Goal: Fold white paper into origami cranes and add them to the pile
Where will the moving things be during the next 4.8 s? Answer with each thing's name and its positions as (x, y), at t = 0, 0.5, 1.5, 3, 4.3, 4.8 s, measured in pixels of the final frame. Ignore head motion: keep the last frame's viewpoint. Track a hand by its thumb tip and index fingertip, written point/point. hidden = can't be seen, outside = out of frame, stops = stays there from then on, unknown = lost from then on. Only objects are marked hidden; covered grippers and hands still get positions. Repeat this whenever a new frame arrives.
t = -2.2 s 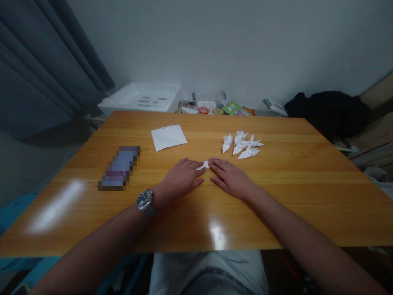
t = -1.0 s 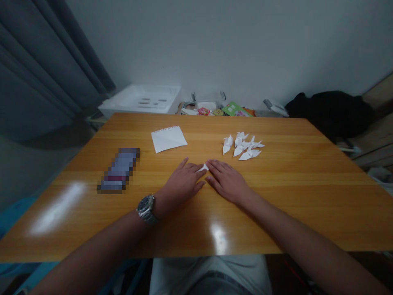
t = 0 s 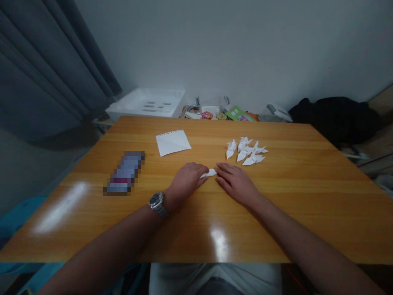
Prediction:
partly folded white paper crane: (211, 173) (213, 176) (210, 182) (211, 182) (211, 175) (211, 174)
left hand: (208, 179)/(208, 174) (209, 176)/(209, 177) (209, 177)/(209, 178) (209, 187)/(212, 180) (210, 181)/(208, 180) (209, 179)/(209, 174)
right hand: (218, 179)/(214, 170) (219, 175)/(216, 176) (215, 183)/(209, 175) (215, 184)/(211, 184) (215, 180)/(215, 180) (214, 182)/(209, 180)

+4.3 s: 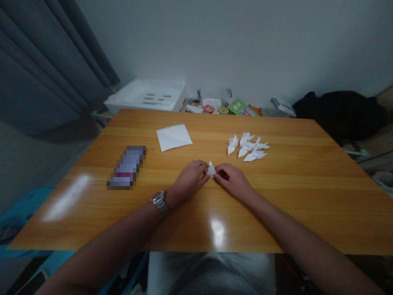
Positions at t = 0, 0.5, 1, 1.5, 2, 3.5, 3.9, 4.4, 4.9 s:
left hand: (210, 176)/(209, 175) (209, 174)/(210, 169) (211, 178)/(209, 171) (208, 178)/(211, 170) (208, 177)/(207, 176) (207, 185)/(212, 175) (207, 185)/(211, 174) (208, 182)/(211, 175) (209, 176)/(211, 171)
right hand: (215, 175)/(215, 175) (214, 177)/(210, 175) (214, 180)/(208, 176) (216, 177)/(211, 176) (217, 177)/(213, 176) (208, 187)/(209, 167) (215, 186)/(215, 166) (217, 182)/(215, 166) (219, 178)/(214, 169)

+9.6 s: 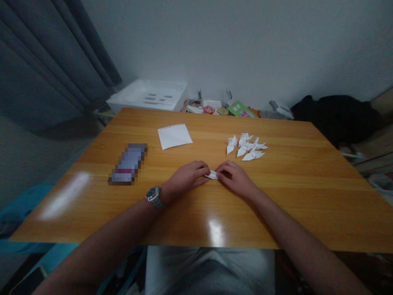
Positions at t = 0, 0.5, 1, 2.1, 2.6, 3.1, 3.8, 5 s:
left hand: (209, 180)/(210, 177) (206, 174)/(208, 174) (206, 175)/(206, 175) (212, 187)/(213, 173) (213, 189)/(213, 174) (214, 189)/(214, 174) (210, 176)/(212, 169) (210, 176)/(208, 167)
right hand: (218, 174)/(217, 175) (217, 174)/(215, 172) (214, 176)/(214, 176) (215, 179)/(209, 168) (216, 182)/(210, 165) (217, 177)/(212, 163) (214, 174)/(212, 168) (214, 174)/(213, 170)

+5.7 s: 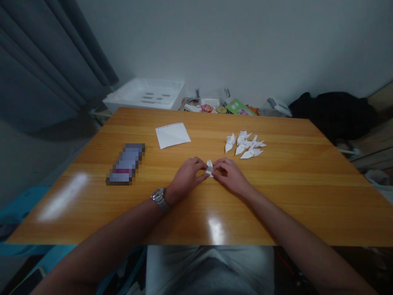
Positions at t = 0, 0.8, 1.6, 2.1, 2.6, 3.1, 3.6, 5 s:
left hand: (208, 175)/(208, 171) (208, 177)/(207, 175) (205, 183)/(210, 177) (203, 179)/(211, 170) (206, 177)/(207, 171) (206, 175)/(206, 172) stops
right hand: (213, 173)/(212, 171) (214, 176)/(210, 177) (218, 181)/(208, 178) (217, 179)/(208, 170) (215, 177)/(210, 170) (215, 175)/(209, 173) (216, 173)/(214, 173) (213, 176)/(207, 173)

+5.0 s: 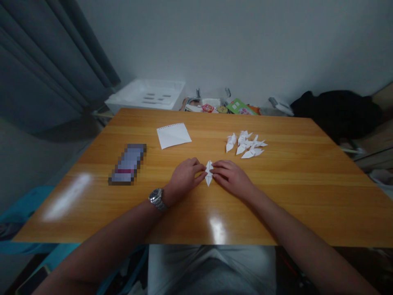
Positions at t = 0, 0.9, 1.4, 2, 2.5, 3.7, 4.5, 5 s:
left hand: (207, 173)/(205, 171) (209, 175)/(206, 168) (209, 175)/(208, 167) (209, 175)/(209, 170) (209, 173)/(207, 173) (207, 182)/(210, 176) (206, 183)/(210, 177) (208, 176)/(208, 175)

